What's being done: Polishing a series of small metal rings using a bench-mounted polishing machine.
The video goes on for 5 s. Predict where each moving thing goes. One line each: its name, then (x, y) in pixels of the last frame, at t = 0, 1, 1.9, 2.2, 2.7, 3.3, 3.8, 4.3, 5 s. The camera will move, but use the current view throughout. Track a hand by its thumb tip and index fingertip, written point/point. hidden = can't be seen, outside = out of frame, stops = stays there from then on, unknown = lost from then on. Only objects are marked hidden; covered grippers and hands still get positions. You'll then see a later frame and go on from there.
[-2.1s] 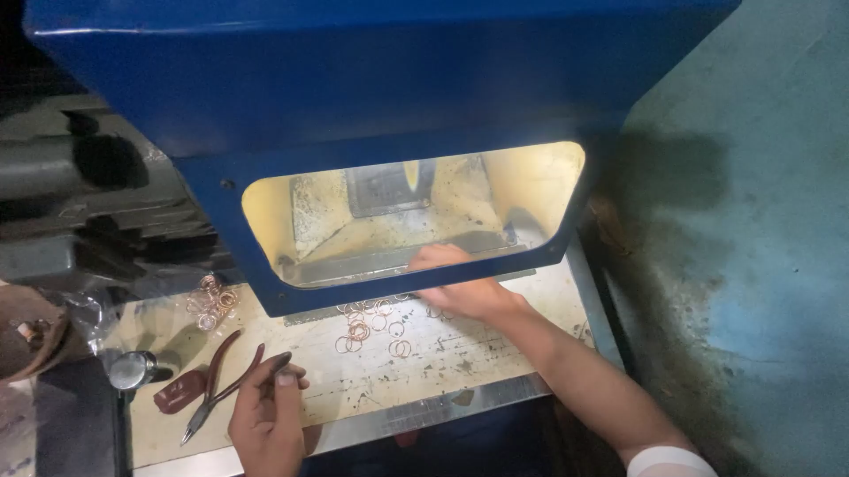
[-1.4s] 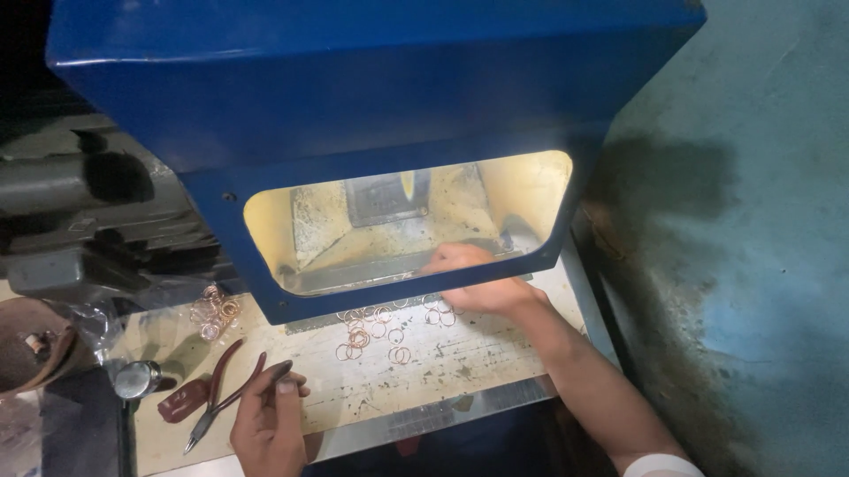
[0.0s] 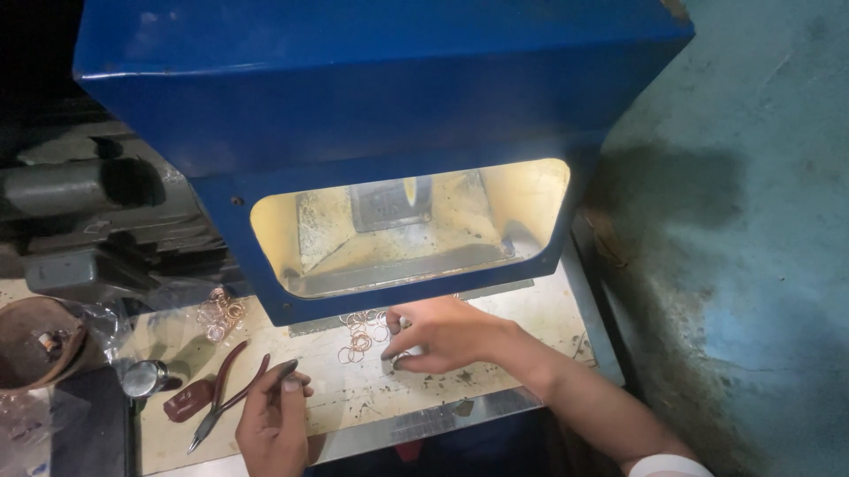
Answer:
left hand: (293, 381)/(293, 366) (221, 365)/(213, 341) (177, 127)/(42, 47) (179, 130)/(55, 52) (176, 132)/(49, 58) (178, 141)/(44, 53) (181, 142)/(51, 61) (178, 146)/(45, 64) (181, 148)/(50, 68)
right hand: (394, 370)/(384, 363) (411, 320)/(397, 327) (412, 327)/(420, 334) (392, 294)/(377, 301) (399, 296)/(378, 293) (407, 300)/(387, 300) (398, 312)/(397, 303) (395, 320)/(409, 323) (393, 316)/(401, 303)

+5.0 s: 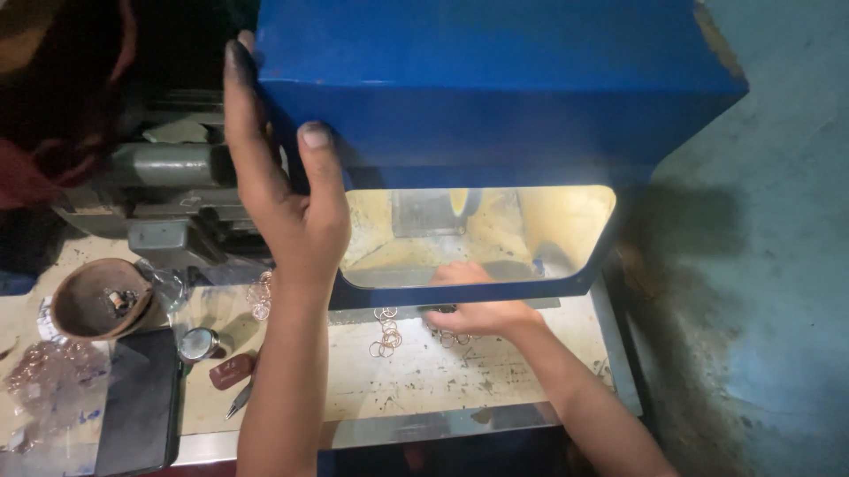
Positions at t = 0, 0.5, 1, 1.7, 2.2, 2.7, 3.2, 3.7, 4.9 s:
bunch of small copper rings: (415, 329) (394, 331) (395, 330) (431, 330) (391, 333) (391, 324) (424, 326) (426, 326) (389, 331)
right hand: (428, 314)/(434, 304) (400, 316)/(393, 315) (405, 301)/(414, 310) (430, 312)/(436, 302) (392, 342)/(383, 336) (394, 314)/(390, 317) (423, 292)/(424, 310) (411, 288)/(403, 280) (393, 335)/(396, 332)

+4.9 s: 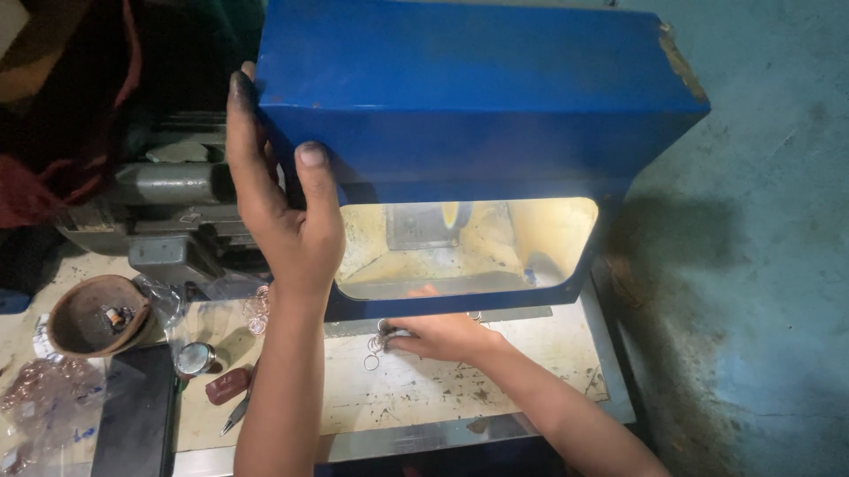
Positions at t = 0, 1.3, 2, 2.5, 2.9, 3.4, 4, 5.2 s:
bunch of small copper rings: (385, 342) (387, 341) (435, 337) (463, 324) (471, 323) (405, 339) (447, 343) (405, 344)
left hand: (307, 154)/(236, 91) (306, 155)/(234, 93) (306, 157)/(233, 93) (308, 153)/(237, 90) (308, 154)/(235, 91) (308, 155)/(234, 92) (310, 156)/(236, 93) (309, 170)/(242, 112)
right hand: (389, 346)/(391, 343) (397, 345)/(408, 356) (451, 316)/(458, 320) (385, 350)/(384, 352) (393, 359)/(393, 362) (404, 341)/(393, 343) (423, 328)/(427, 324) (400, 353)/(395, 352)

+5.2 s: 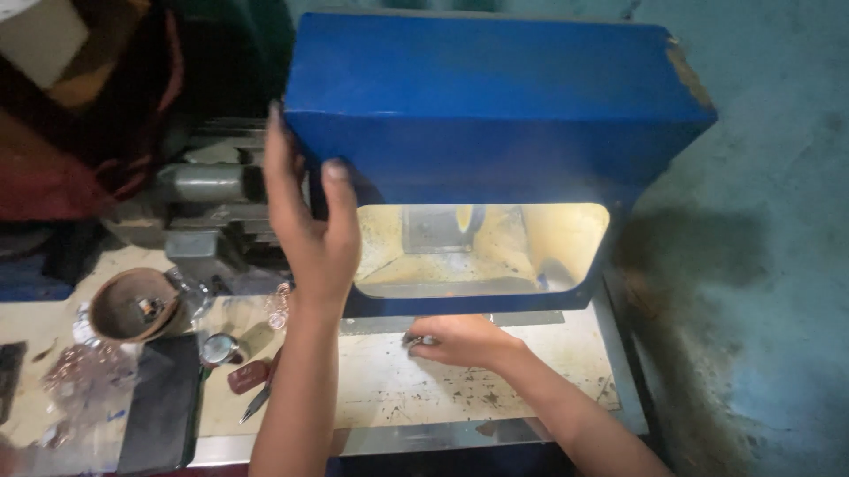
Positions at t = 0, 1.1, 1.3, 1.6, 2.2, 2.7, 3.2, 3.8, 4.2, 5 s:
bunch of small copper rings: (417, 342) (432, 329) (431, 328) (433, 327) (445, 332) (435, 325) (446, 330) (458, 335) (458, 332) (436, 344)
small clear plastic bag with blue print: hidden (154, 319) (174, 339) (296, 419) (407, 379) (403, 365) (401, 369) (371, 375) (366, 374) (361, 363)
left hand: (332, 168)/(274, 113) (142, 335)/(119, 322) (187, 367)/(176, 344) (248, 367)/(295, 405) (379, 365)/(400, 362) (416, 389)/(377, 326) (404, 383)/(397, 336) (400, 375)/(374, 338) (391, 371)/(371, 339) (380, 361)/(362, 332)
right hand: (412, 350)/(407, 349) (432, 332)/(425, 330) (430, 331)/(425, 334) (429, 329)/(429, 335) (419, 342)/(418, 350) (422, 341)/(431, 345) (428, 350)/(405, 368) (477, 324)/(506, 314) (459, 349)/(464, 301) (423, 371)/(395, 331)

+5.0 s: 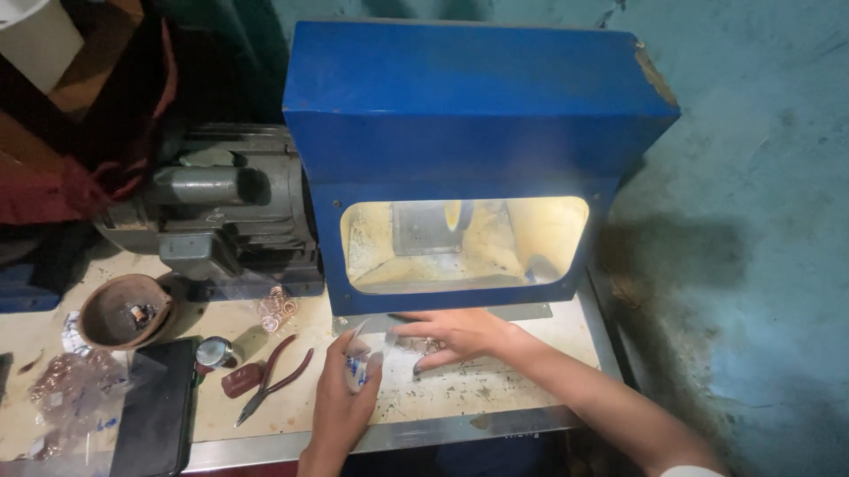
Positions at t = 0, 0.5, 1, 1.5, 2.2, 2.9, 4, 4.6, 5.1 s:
bunch of small copper rings: (430, 342) (433, 329) (419, 334) (444, 328) (478, 320) (474, 334) (461, 340) (465, 326) (477, 328)
small clear plastic bag with blue print: (357, 363) (357, 362) (360, 364) (365, 368) (369, 383) (385, 389) (427, 371) (427, 361) (386, 368)
left hand: (376, 360)/(357, 333) (380, 363)/(357, 335) (382, 366)/(359, 332) (386, 365)/(364, 332) (400, 384)/(381, 351) (411, 396)/(399, 346) (437, 384)/(436, 339) (437, 375)/(431, 331) (419, 374)/(379, 324)
right hand: (417, 369)/(389, 331) (421, 347)/(408, 317) (411, 349)/(413, 337) (415, 338)/(437, 342) (478, 272)/(465, 272) (464, 309)/(469, 318) (468, 317)/(469, 326) (471, 310)/(476, 295) (466, 314)/(477, 321)

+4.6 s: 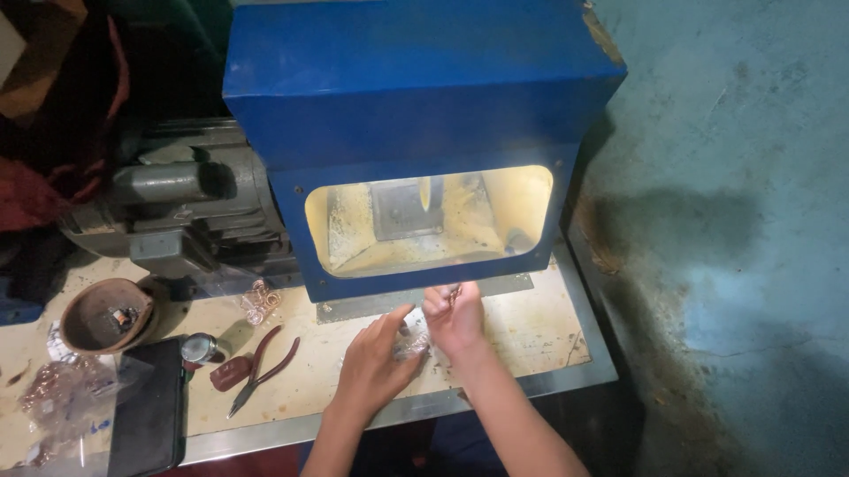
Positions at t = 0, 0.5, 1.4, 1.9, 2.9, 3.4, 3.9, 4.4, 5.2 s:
bunch of small copper rings: (447, 302) (457, 303) (471, 317) (457, 323) (441, 331) (460, 321) (455, 315) (457, 331) (446, 328)
small clear plastic bag with blue print: (410, 339) (370, 348) (425, 345) (422, 349) (410, 351) (391, 353) (400, 348) (424, 350) (416, 346)
left hand: (421, 352)/(412, 309) (402, 352)/(360, 306) (436, 355)/(429, 324) (429, 358)/(424, 320) (417, 358)/(415, 327) (414, 352)/(401, 327) (421, 351)/(407, 325) (434, 365)/(426, 332) (436, 360)/(424, 316)
right hand: (453, 286)/(457, 272) (448, 291)/(458, 297) (475, 283)/(486, 308) (471, 284)/(470, 310) (460, 288)/(458, 316) (476, 282)/(468, 305) (462, 286)/(456, 299) (475, 290)/(464, 310) (472, 285)/(455, 308)

